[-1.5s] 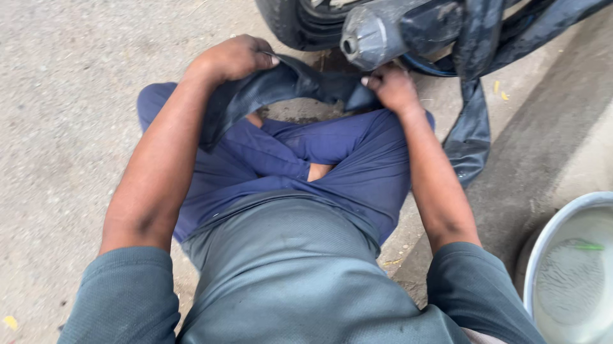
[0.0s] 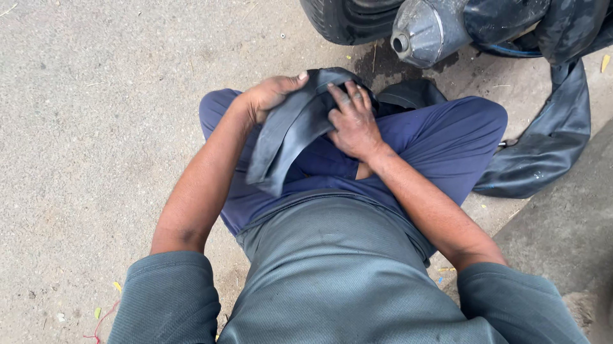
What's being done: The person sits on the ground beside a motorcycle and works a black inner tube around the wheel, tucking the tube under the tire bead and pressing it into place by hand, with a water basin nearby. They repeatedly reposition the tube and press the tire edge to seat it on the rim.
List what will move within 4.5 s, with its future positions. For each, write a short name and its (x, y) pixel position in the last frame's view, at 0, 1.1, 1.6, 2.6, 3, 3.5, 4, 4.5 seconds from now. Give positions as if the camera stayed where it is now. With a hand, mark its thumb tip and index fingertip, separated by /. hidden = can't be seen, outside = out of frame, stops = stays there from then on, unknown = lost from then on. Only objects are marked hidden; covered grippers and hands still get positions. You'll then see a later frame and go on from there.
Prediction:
black cut-open inner tube strip: (321, 100) (311, 123) (321, 107) (389, 25) (384, 13) (413, 18) outside (258, 68)
left hand: (308, 81)/(312, 92) (265, 130)/(259, 128) (285, 129)/(282, 123) (353, 47)/(364, 44) (354, 23)/(341, 28) (393, 29)/outside outside (186, 31)/(200, 47)
right hand: (334, 130)/(338, 120) (321, 149)/(320, 147) (310, 139)/(308, 130) (398, 49)/(391, 38) (410, 26)/(425, 32) outside outside (404, 89)/(404, 74)

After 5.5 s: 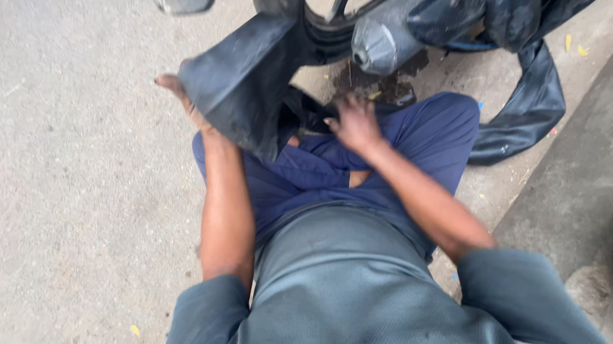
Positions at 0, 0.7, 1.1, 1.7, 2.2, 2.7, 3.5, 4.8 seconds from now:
black cut-open inner tube strip: (254, 91) (315, 69) outside (370, 101) (370, 99) (332, 98) (392, 106) (399, 93)
motorcycle rear wheel with black tire: (330, 24) (330, 24) outside outside outside outside outside outside
left hand: (165, 84)/(200, 87) (260, 46)/(259, 48) outside (287, 23)/outside (286, 38)/(245, 2) (298, 25)/outside (294, 24)/outside (284, 28)/outside
right hand: (323, 124)/(333, 98) (326, 64)/(327, 55) outside outside outside outside outside outside

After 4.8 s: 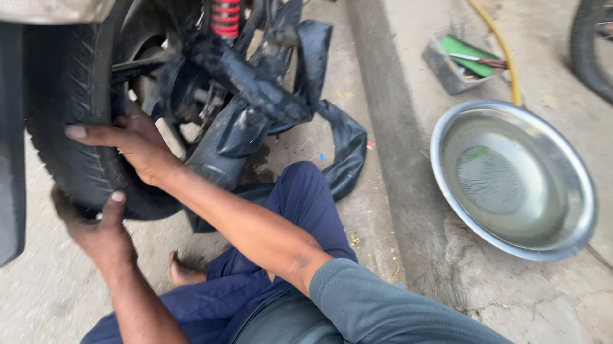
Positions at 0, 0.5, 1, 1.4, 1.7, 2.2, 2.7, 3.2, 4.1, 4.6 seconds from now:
black cut-open inner tube strip: (251, 194) (352, 156) (346, 154) (189, 201) (227, 197) (238, 205) (174, 151) (159, 150) (162, 165) (230, 201)
motorcycle rear wheel with black tire: (129, 86) (145, 70) (144, 127) (161, 157) (140, 147) (144, 124) stops
right hand: (72, 138)/(72, 117) (120, 71)/(111, 72) (130, 49)/(87, 57) (182, 245)/(181, 219) (198, 207)/(209, 187) (240, 172)/(237, 163) (167, 176)/(176, 147) (152, 159)/(158, 131) (143, 172)/(135, 161) (143, 178)/(138, 177)

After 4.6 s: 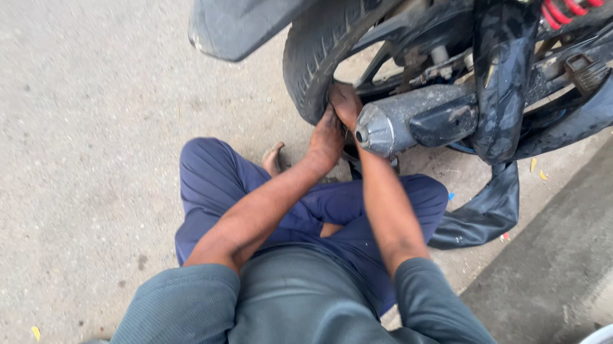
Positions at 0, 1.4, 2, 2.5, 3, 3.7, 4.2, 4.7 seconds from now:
black cut-open inner tube strip: (352, 158) (360, 102) (363, 99) (379, 165) (410, 170) (395, 166) (366, 89) (362, 82)
motorcycle rear wheel with black tire: (374, 43) (374, 43) (374, 43) (376, 43) (371, 61) (374, 54) stops
left hand: (339, 140)/(342, 120) (341, 132)/(346, 108) (345, 140)/(344, 120) (328, 104)/(286, 55) (379, 42)/(354, 28) (381, 151)/(370, 111) (376, 127)/(383, 111) (346, 112)/(349, 87)
right hand: (323, 81)/(319, 74) (362, 110)/(369, 87) (363, 111)/(372, 98) (341, 122)/(342, 111) (362, 109)/(383, 99) (417, 126)/(404, 126) (352, 155)/(357, 147) (357, 110)/(374, 85)

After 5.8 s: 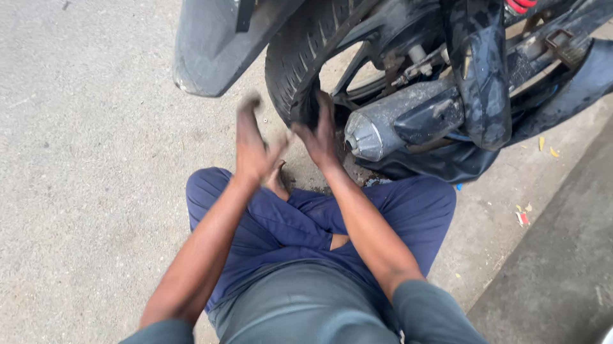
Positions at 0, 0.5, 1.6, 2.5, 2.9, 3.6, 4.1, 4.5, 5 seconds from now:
black cut-open inner tube strip: (421, 164) (430, 161) (349, 99) (390, 167) (357, 101) (335, 96) (327, 89) (415, 150) (422, 156)
motorcycle rear wheel with black tire: (359, 48) (372, 34) (352, 51) (376, 26) stops
left hand: (297, 133)/(269, 98) (290, 105)/(266, 70) (307, 92)/(276, 57) (345, 129)/(339, 126) (347, 121)/(344, 110) (317, 135)/(319, 119) (326, 129)/(324, 113) (328, 143)/(327, 124) (325, 149)/(324, 125)
right hand: (296, 122)/(320, 91) (321, 89)/(309, 87) (347, 114)/(360, 104) (322, 158)/(326, 151) (366, 131)/(373, 120) (346, 109)/(354, 91) (328, 108)/(335, 89) (326, 110)/(329, 99) (319, 94)/(313, 93)

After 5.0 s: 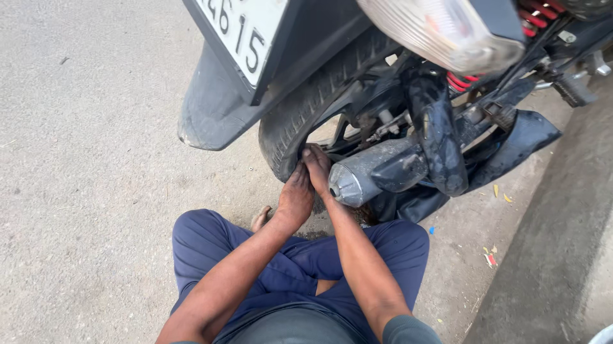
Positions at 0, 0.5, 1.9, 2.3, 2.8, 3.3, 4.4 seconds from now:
black cut-open inner tube strip: (397, 205) (407, 204) (327, 158) (335, 155) (328, 146) (332, 150) hidden
motorcycle rear wheel with black tire: (345, 110) (337, 115) (330, 120) (330, 120) (330, 120) (330, 120) (305, 158)
left hand: (309, 197)/(308, 175) (268, 197)/(245, 167) (321, 199)/(319, 187) (332, 183)/(327, 169) (332, 188)/(326, 173) (333, 183)/(328, 165) unknown
right hand: (305, 149)/(298, 147) (311, 147)/(305, 140) (336, 166)/(352, 150) (337, 166)/(353, 146) (326, 147)/(328, 123) (320, 163)/(318, 154) (303, 159)/(309, 142)

